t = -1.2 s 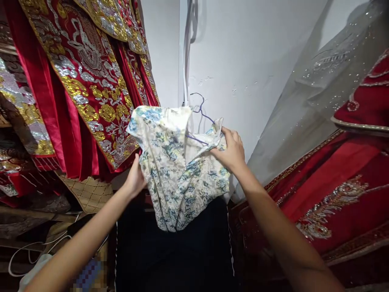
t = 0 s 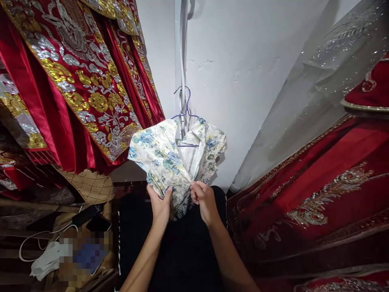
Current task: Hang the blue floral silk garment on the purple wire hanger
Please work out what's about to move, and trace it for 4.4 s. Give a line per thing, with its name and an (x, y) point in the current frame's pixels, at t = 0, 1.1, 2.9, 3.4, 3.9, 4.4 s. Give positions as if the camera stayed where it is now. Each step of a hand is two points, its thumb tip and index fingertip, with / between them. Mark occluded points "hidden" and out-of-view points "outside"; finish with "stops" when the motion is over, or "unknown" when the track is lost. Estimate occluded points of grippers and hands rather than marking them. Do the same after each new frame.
blue floral silk garment: (176, 166) (182, 161) (183, 193) (183, 193) (170, 181) (177, 176)
purple wire hanger: (184, 128) (184, 128) (184, 128) (184, 128) (184, 128) (195, 128)
left hand: (170, 188)/(154, 178) (182, 174)/(183, 166) (186, 168)/(188, 168) (173, 174)/(178, 183) (146, 177)/(142, 179) (163, 141)/(164, 140)
right hand: (191, 182)/(192, 193) (193, 135)/(188, 143) (193, 163)/(181, 169) (183, 175)/(181, 172) (187, 141)/(184, 142) (200, 151)/(195, 151)

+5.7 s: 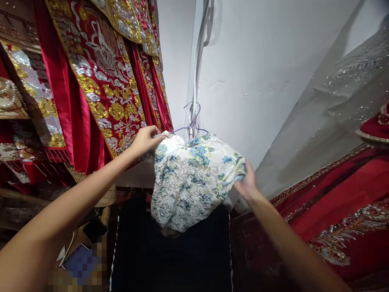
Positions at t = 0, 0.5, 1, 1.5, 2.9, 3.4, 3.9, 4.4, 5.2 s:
blue floral silk garment: (190, 180) (192, 178) (191, 173) (179, 220) hidden (174, 175) (175, 178) (183, 172) (181, 177)
purple wire hanger: (192, 132) (197, 125) (199, 118) (176, 156) (186, 138) stops
left hand: (166, 137)/(161, 137) (184, 130)/(186, 123) (182, 118)/(189, 117) (201, 138)/(197, 150) unknown
right hand: (236, 154)/(223, 155) (249, 158)/(231, 157) (259, 147)/(242, 145) (218, 185)/(227, 149) (198, 173)/(189, 162) (191, 182)/(187, 195) (196, 191)/(197, 201) (187, 182)/(184, 188) (186, 150)/(184, 156)

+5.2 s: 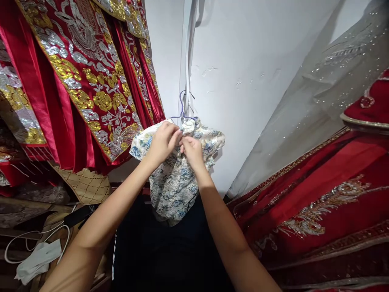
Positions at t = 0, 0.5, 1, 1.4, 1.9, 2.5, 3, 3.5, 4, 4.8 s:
blue floral silk garment: (176, 169) (181, 162) (192, 184) (194, 195) (175, 182) (181, 178) (182, 174) (190, 164) (183, 167) (116, 212)
purple wire hanger: (182, 118) (182, 118) (182, 118) (182, 118) (182, 118) (182, 118) (187, 129) (183, 120) (183, 123) (120, 142)
right hand: (181, 142)/(179, 148) (182, 175)/(180, 182) (200, 167)/(182, 166) (201, 185)/(200, 175) (195, 144)/(190, 141) (208, 149)/(209, 151) (216, 144)/(228, 125) (230, 126)/(223, 133) (234, 132)/(215, 138) (174, 167)/(178, 132)

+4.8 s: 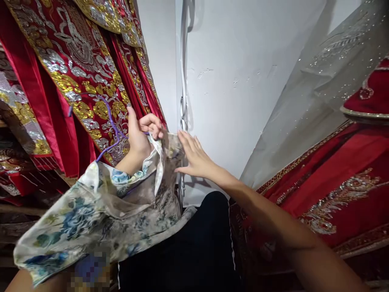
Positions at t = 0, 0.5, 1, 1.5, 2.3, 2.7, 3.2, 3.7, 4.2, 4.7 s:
blue floral silk garment: (119, 215) (177, 165) (179, 172) (174, 169) (178, 167) (183, 165) (183, 172) (184, 164) (189, 194) (193, 189)
purple wire hanger: (119, 148) (195, 121) (186, 131) stops
left hand: (133, 104)/(160, 128) (139, 142)/(156, 148) (168, 181)/(166, 173) (160, 182)/(155, 173) (184, 201)/(184, 200) (190, 197)/(188, 202) (192, 132)/(193, 135) (136, 161)/(136, 162) (187, 169)/(190, 173) (185, 176)/(185, 185)
right hand: (175, 169)/(177, 134) (215, 145)/(222, 130) (211, 163)/(200, 154) (178, 188)/(180, 197) (178, 197)/(178, 203) (192, 126)/(191, 130) (191, 137)/(191, 144) (198, 171)/(196, 178) unknown

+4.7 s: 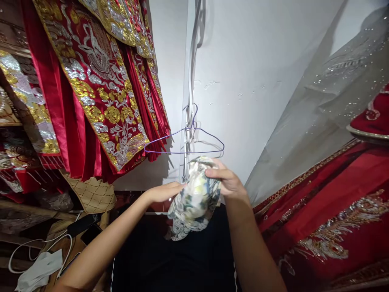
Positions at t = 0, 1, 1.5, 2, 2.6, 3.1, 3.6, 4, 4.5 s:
blue floral silk garment: (194, 199) (185, 189) (195, 177) (195, 177) (193, 199) (132, 212) (181, 175) (181, 169) (176, 174)
purple wire hanger: (188, 140) (204, 142) (191, 132) (191, 133) (184, 145) (159, 161) (181, 133) (187, 125) (185, 142)
left hand: (187, 184)/(187, 194) (166, 145)/(174, 138) (163, 133)/(159, 135) (164, 141)/(159, 141) (193, 141)/(187, 148) (187, 137)/(190, 132) (144, 169)/(154, 165) (170, 182)/(165, 174) (178, 203)/(173, 191)
right hand: (202, 174)/(195, 167) (216, 169)/(211, 159) unknown

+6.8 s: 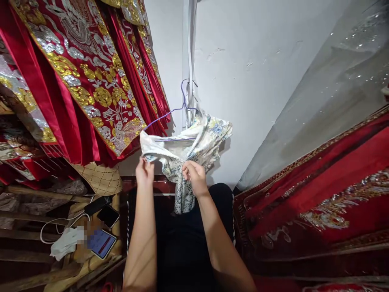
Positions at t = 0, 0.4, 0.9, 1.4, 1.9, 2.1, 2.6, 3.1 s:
blue floral silk garment: (185, 154) (194, 168) (190, 185) (179, 176) (175, 170) (175, 170) (198, 155) (192, 161)
purple wire hanger: (181, 122) (181, 122) (181, 122) (181, 122) (193, 122) (190, 120) (187, 108) (184, 106)
right hand: (186, 163)/(183, 171) (200, 159)/(193, 169) (191, 164)/(191, 159) (201, 140)/(199, 141) (197, 146)/(193, 145) (210, 139)/(210, 126) (241, 117)/(236, 121) (221, 136)/(216, 139)

